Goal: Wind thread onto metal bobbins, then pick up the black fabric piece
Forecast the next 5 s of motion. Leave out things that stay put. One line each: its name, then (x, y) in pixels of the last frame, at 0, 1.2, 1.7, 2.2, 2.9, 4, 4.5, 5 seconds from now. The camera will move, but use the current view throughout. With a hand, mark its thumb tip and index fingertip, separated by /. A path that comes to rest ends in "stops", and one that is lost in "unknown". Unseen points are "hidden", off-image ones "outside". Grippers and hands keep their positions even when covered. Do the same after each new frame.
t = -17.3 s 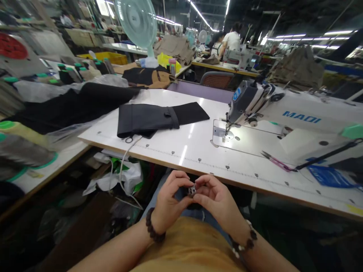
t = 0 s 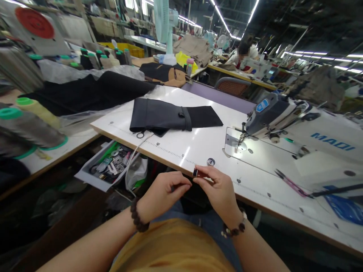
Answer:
metal bobbin case: (211, 162) (211, 162) (211, 162) (211, 162) (212, 161) (218, 181) (217, 183) (218, 180)
silver bobbin with black thread: (196, 172) (226, 173) (223, 173) (220, 174) (236, 171) (222, 182) (217, 180) hidden
left hand: (189, 185)/(191, 190) (214, 188)/(214, 190) (212, 188)/(214, 190) (216, 181)/(218, 182) (212, 165)/(215, 160) (220, 187)/(227, 181) (217, 187)/(217, 177) (218, 188)/(218, 176)
right hand: (195, 178)/(194, 168) (229, 177)/(226, 167) (228, 176)/(224, 171) (225, 177)/(221, 171) (240, 176)/(235, 169) (228, 188)/(221, 182) (231, 187)/(225, 188) (231, 191)/(227, 192)

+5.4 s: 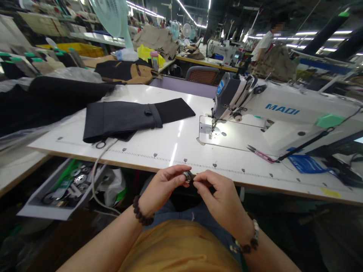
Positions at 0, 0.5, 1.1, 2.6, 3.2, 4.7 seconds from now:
metal bobbin case: (188, 177) (192, 179) (193, 180) (191, 180) (191, 183) (192, 189)
left hand: (187, 178)/(189, 169) (193, 182)/(191, 174) (194, 183)/(191, 174) (192, 186)/(188, 175) (193, 188)/(190, 180) (193, 193)/(192, 185)
right hand: (197, 183)/(194, 186) (202, 180)/(198, 186) (203, 180)/(199, 185) (208, 181)/(204, 186) (205, 178)/(203, 182) (204, 182)/(202, 185)

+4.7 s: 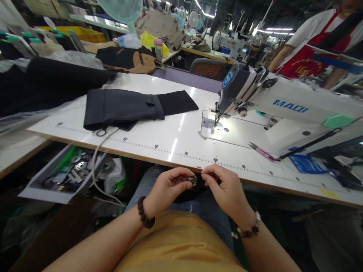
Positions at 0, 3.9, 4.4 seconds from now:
right hand: (205, 174)/(202, 178) (238, 151)/(237, 157) (238, 152)/(237, 157)

